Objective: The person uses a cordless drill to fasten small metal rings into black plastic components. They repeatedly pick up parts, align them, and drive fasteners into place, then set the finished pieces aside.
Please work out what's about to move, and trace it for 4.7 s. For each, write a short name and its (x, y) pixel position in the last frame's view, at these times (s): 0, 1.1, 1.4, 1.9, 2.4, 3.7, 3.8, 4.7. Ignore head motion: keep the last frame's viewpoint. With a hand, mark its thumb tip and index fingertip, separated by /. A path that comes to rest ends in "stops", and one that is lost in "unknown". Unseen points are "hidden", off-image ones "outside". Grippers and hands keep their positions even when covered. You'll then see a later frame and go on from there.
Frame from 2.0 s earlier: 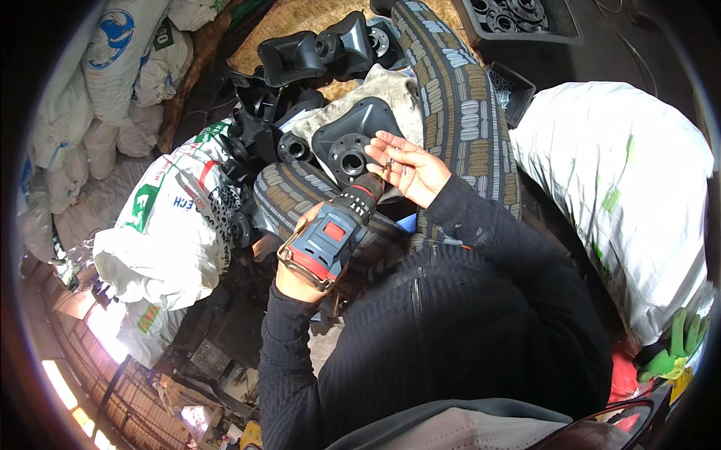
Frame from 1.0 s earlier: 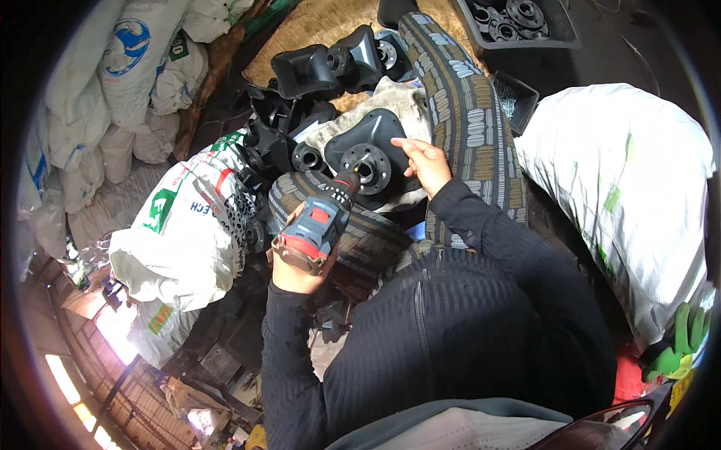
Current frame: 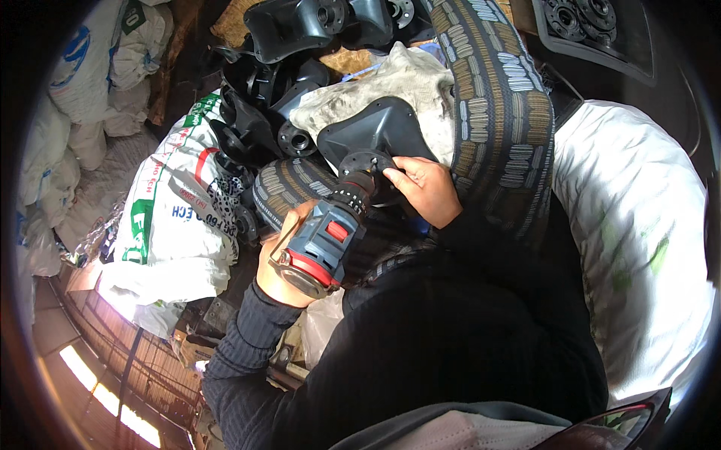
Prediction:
blue and red cordless drill: (327, 238) (357, 263) (357, 263) (357, 263) (357, 263) (367, 255) (370, 254) (302, 263)
black plastic horn with ring: (374, 144) (342, 12) (361, 3) stops
black plastic horn: hidden hidden hidden (148, 268) (320, 166) (371, 153) stops
left hand: (322, 232)/(326, 210) (177, 280)/(161, 283) (185, 196)/(176, 206) (154, 278)/(151, 279) (375, 182)/(391, 165) (349, 292)/(339, 269) (365, 286)/(353, 267) (325, 306)/(295, 282)
right hand: (388, 174)/(393, 163) outside (457, 14)/(443, 19) (613, 115)/(600, 83) (577, 82)/(572, 75) (382, 166)/(379, 158) (388, 163)/(388, 155) (375, 164)/(377, 153)

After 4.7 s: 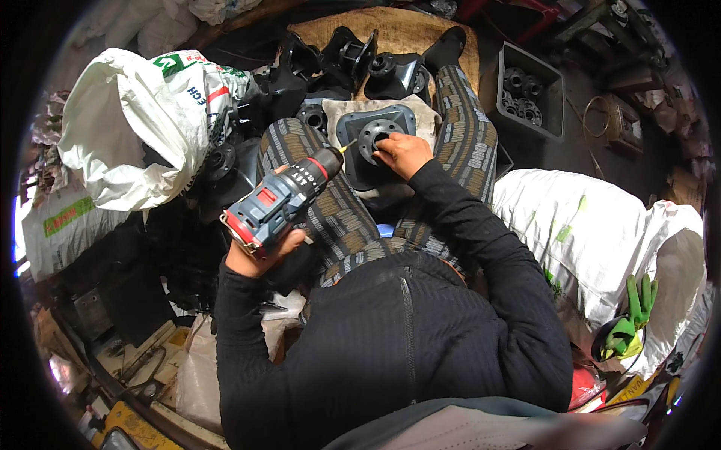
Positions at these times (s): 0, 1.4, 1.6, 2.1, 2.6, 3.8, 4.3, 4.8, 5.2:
blue and red cordless drill: (282, 199) (311, 208) (313, 212) (324, 229) (298, 168) (298, 140) (309, 163) (304, 151) (342, 203)
black plastic horn: (377, 143) (388, 139) (388, 139) (388, 139) (376, 140) (374, 138) (377, 137) (373, 141) (390, 135)
left hand: (304, 233)/(289, 188) (331, 237)/(338, 214) (335, 239)/(341, 211) (338, 241)/(345, 199) (321, 185)/(322, 159) (325, 164)/(319, 135) (319, 171)/(336, 144) (329, 169)/(329, 144) (367, 217)/(382, 193)
right hand: (379, 150)/(382, 144) (411, 169)/(396, 164) (406, 172)/(394, 169) (397, 175)/(383, 173) (389, 139)/(389, 149) (380, 136)/(383, 146) (386, 146)/(393, 155) (401, 134)/(398, 133) (435, 152)/(413, 137)

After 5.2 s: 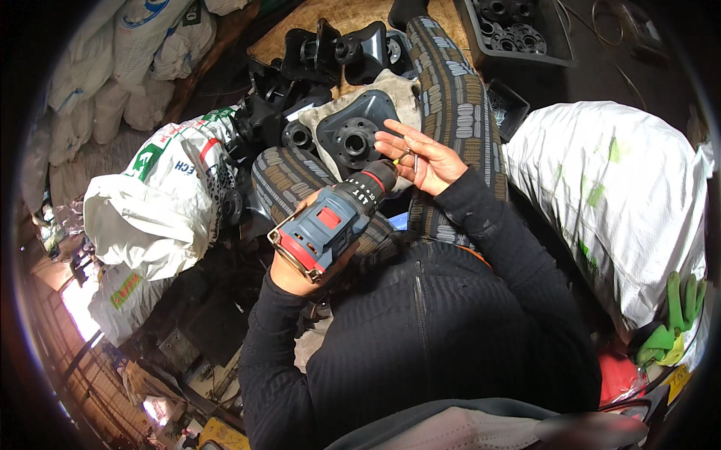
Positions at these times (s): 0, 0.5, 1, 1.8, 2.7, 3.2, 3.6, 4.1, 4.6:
blue and red cordless drill: (331, 222) (327, 223) (326, 228) (339, 190) (321, 211) (328, 247) (313, 246) (302, 208) (311, 212)
left hand: (348, 238)/(350, 213) (339, 240)/(343, 213) (335, 244)/(332, 213) (344, 216)/(338, 166) (340, 234)/(338, 208) (346, 274)/(344, 242) (330, 269)/(329, 240) (316, 229)/(310, 201) (316, 231)/(318, 201)
right hand: (412, 136)/(387, 125) (399, 142)/(375, 139) (403, 141)/(394, 143) (371, 146)/(373, 147) (406, 157)/(403, 118) (416, 194)/(373, 149) (393, 188)/(360, 140) (366, 136)/(366, 121) (368, 143)/(367, 128)

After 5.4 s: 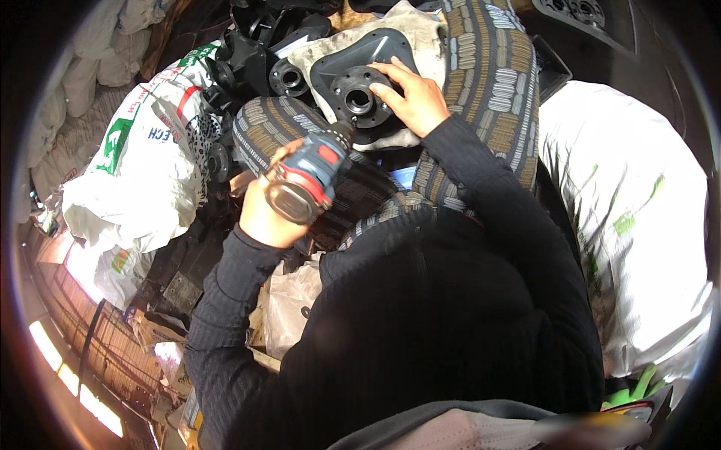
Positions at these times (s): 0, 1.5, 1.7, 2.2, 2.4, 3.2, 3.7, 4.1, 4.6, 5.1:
blue and red cordless drill: (309, 174) (312, 203) (295, 197) (300, 208) (305, 206) (293, 163) (297, 140) (315, 140) (317, 153) (347, 215)
black plastic horn: (363, 83) (370, 89) (370, 89) (370, 89) (370, 89) (361, 81) (375, 70) (375, 70) (375, 70) (339, 5)
round metal flange ring: (362, 97) (360, 103) (360, 103) (360, 103) (360, 103) (362, 96) (363, 100) (363, 100) (336, 61) (312, 30)
small silver screw: hidden hidden hidden (410, 151) (414, 154) (364, 96) hidden hidden hidden hidden
left hand: (316, 190)/(320, 158) (325, 228)/(319, 208) (315, 225)/(314, 211) (321, 239)/(324, 225) (321, 238)/(322, 225) (315, 193)/(310, 169) (308, 167)/(309, 126) (314, 144)/(322, 110) (324, 181)/(319, 143) (312, 244)/(293, 212)
right hand: (373, 88)/(372, 67) (526, 64)/(527, 63) (538, 64)/(534, 48) (425, 148)/(409, 142) (424, 150)/(408, 147) (383, 69)/(379, 52) (280, 196)/(262, 149) (266, 117)/(277, 136) (334, 158)/(329, 92) (337, 11)/(344, 4)

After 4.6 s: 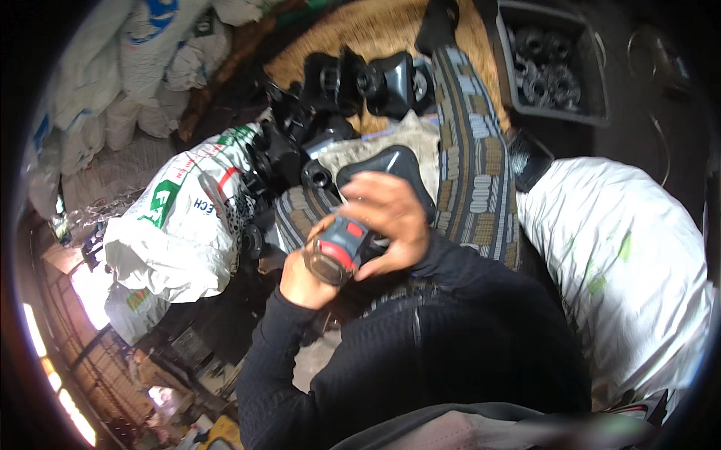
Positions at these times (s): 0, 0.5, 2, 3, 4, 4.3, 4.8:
blue and red cordless drill: (339, 247) (357, 305) (364, 300) stops
black plastic horn: (386, 178) (351, 121) (335, 110) stops
black plastic horn: hidden hidden (343, 197) (380, 199) stops
round metal flange ring: (354, 170) (336, 140) (339, 120) stops
round metal flange ring: hidden hidden (565, 92) (386, 207) (372, 209) stops
left hand: (346, 272)/(343, 243) (333, 321)/(319, 293) (273, 212)/(275, 206) (346, 218)/(332, 193) (327, 223)/(324, 211) stops
right hand: (356, 258)/(352, 212) (354, 124)/(359, 115) (561, 92)/(561, 85) (420, 179)/(421, 174) (502, 154)/(508, 141) (500, 153)/(503, 147) (504, 148)/(505, 139)

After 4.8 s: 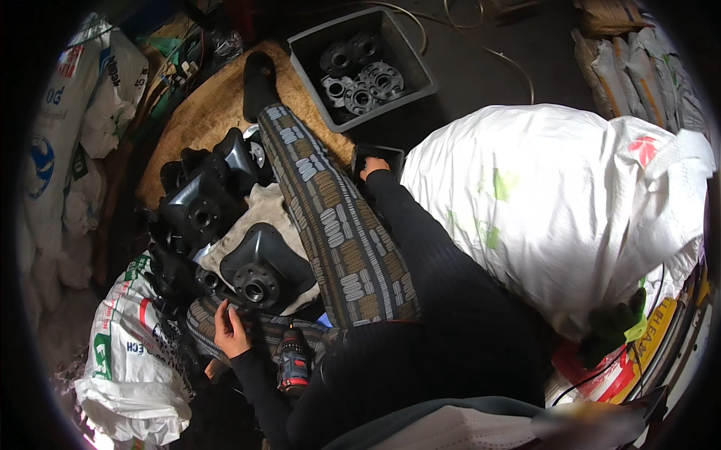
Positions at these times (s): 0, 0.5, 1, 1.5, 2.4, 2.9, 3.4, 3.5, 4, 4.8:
round metal flange ring: (256, 287) (256, 287) (256, 287) (256, 287) (256, 287) (256, 287) (256, 287) (256, 287) (256, 287) (259, 272)
handful of silver screws: hidden (370, 174) (381, 164) (389, 160) (391, 161) (297, 254) (290, 300) (295, 304) (308, 287) hidden
small silver screw: hidden hidden hidden hidden hidden hidden hidden hidden (214, 337) (240, 276)
left hand: (230, 309)/(225, 300) (231, 312)/(225, 302) (234, 323)/(227, 312) (237, 321)/(230, 310) (234, 319)/(229, 308) (260, 333)/(250, 324) (275, 316)/(271, 305) (278, 317)/(273, 308) (221, 340)/(215, 338) (239, 282)/(236, 278)
right hand: (366, 167)/(364, 158) (372, 159)/(372, 155) (381, 151)/(375, 153) (388, 148)/(379, 148) (395, 150)/(387, 143) (295, 235)/(272, 234) (268, 279)/(254, 294) (273, 283)/(261, 298) (283, 271)/(275, 281) (267, 253)/(277, 251)

